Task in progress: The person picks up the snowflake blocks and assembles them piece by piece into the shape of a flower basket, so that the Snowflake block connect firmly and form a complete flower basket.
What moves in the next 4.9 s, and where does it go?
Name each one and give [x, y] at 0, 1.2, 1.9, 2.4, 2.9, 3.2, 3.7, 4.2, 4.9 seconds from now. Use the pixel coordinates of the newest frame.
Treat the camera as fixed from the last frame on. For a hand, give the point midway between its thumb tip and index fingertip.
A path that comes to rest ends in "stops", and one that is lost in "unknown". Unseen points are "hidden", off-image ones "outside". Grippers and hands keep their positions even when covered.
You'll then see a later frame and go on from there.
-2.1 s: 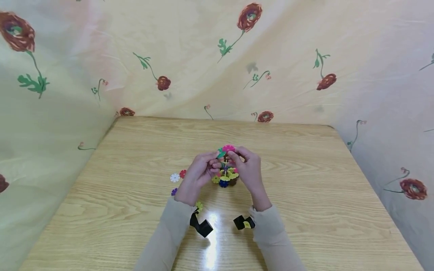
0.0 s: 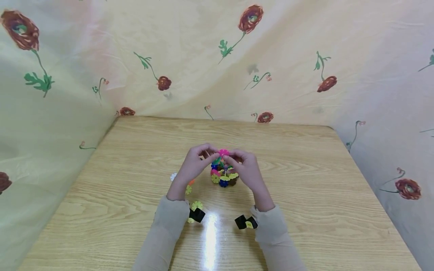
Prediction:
red snowflake block: [183, 174] [183, 174] [183, 174] [183, 174] [183, 174] [183, 174] [183, 174] [182, 174] [200, 167]
left hand: [227, 154] [226, 158] [226, 156] [225, 156] [224, 154] [202, 152] [189, 169] [191, 176] [209, 169]

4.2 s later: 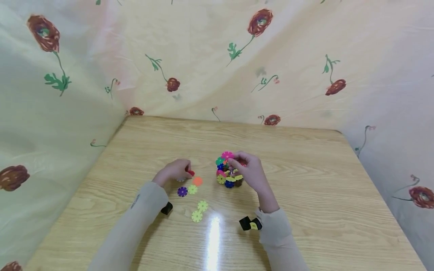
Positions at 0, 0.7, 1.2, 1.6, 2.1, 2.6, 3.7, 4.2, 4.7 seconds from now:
red snowflake block: [191, 173] [209, 166] [209, 167] [210, 166] [212, 166] [211, 165] [209, 165] [210, 163] [211, 161]
left hand: [198, 175] [217, 169] [218, 169] [220, 167] [222, 163] [223, 162] [228, 159] [229, 156] [229, 155]

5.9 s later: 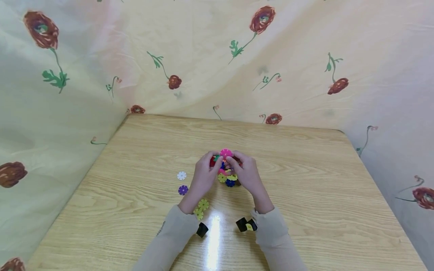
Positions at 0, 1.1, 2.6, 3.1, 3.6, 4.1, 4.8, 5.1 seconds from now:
pink snowflake block: [226, 154] [226, 151] [222, 153] [216, 149] [209, 146] [210, 147] [213, 152] [214, 155]
green snowflake block: [217, 157] [217, 155] [217, 159] [211, 155] [204, 152] [205, 153] [206, 157] [206, 158]
red snowflake block: [212, 162] [213, 159] [212, 164] [205, 162] [200, 159] [200, 159] [199, 161] [199, 162]
left hand: [230, 156] [231, 154] [220, 161] [212, 160] [205, 158] stops
right hand: [232, 158] [232, 155] [231, 158] [229, 159] [215, 182] [212, 203] stops

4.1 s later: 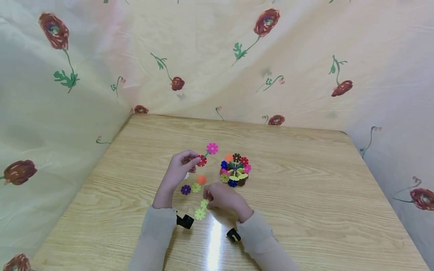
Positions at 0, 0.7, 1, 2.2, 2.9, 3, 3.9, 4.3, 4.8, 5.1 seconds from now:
pink snowflake block: [212, 149] [215, 154] [216, 157] [217, 155] [218, 156] [219, 156] [220, 157] [220, 158] stops
green snowflake block: [207, 155] [208, 159] [208, 160] [209, 158] [210, 159] [211, 159] [212, 160] stops
red snowflake block: [201, 160] [200, 163] [200, 164] [201, 162] [202, 163] [203, 163] [204, 164] [205, 164] [205, 167] [204, 171]
yellow snowflake block: [205, 204] [205, 206] [206, 207] [226, 167] [227, 161] stops
left hand: [207, 159] [207, 159] [208, 159] [209, 158] [210, 159] [211, 159] [213, 160] [214, 160] [218, 159] [221, 159]
right hand: [213, 204] [214, 206] [213, 207] [234, 172] [235, 164] stops

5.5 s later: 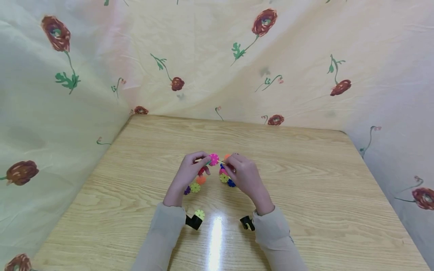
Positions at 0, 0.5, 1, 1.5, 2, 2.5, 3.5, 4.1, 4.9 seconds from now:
pink snowflake block: [214, 160] [214, 160] [217, 159] [217, 159] [214, 158] [205, 155] [202, 154] stops
green snowflake block: [207, 164] [208, 165] [210, 164] [210, 164] [207, 163] [198, 161] [196, 159] stops
red snowflake block: [202, 171] [203, 171] [206, 170] [205, 170] [201, 170] [193, 167] [190, 166] stops
yellow snowflake block: [222, 162] [223, 163] [225, 162] [225, 161] [223, 161] [213, 157] [210, 157] stops
orange snowflake block: [201, 180] [201, 180] [201, 180] [201, 180] [201, 180] [201, 180] [201, 180] [204, 183] [217, 159]
left hand: [219, 159] [220, 159] [223, 158] [222, 158] [220, 158] [210, 154] [207, 153] stops
right hand: [231, 166] [232, 167] [233, 164] [233, 163] [231, 163] [213, 178] [208, 180] [212, 185] [224, 163]

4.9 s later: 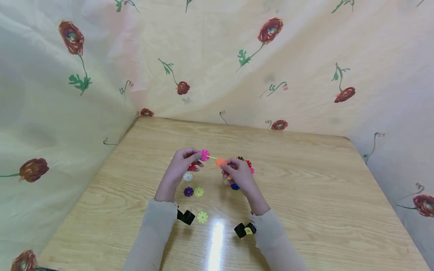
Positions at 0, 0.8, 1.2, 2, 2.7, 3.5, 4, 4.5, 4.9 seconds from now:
pink snowflake block: [205, 155] [207, 157] [207, 157] [207, 157] [208, 157] [211, 161] stops
left hand: [210, 154] [213, 157] [213, 156] [214, 156] [214, 155] [221, 157] stops

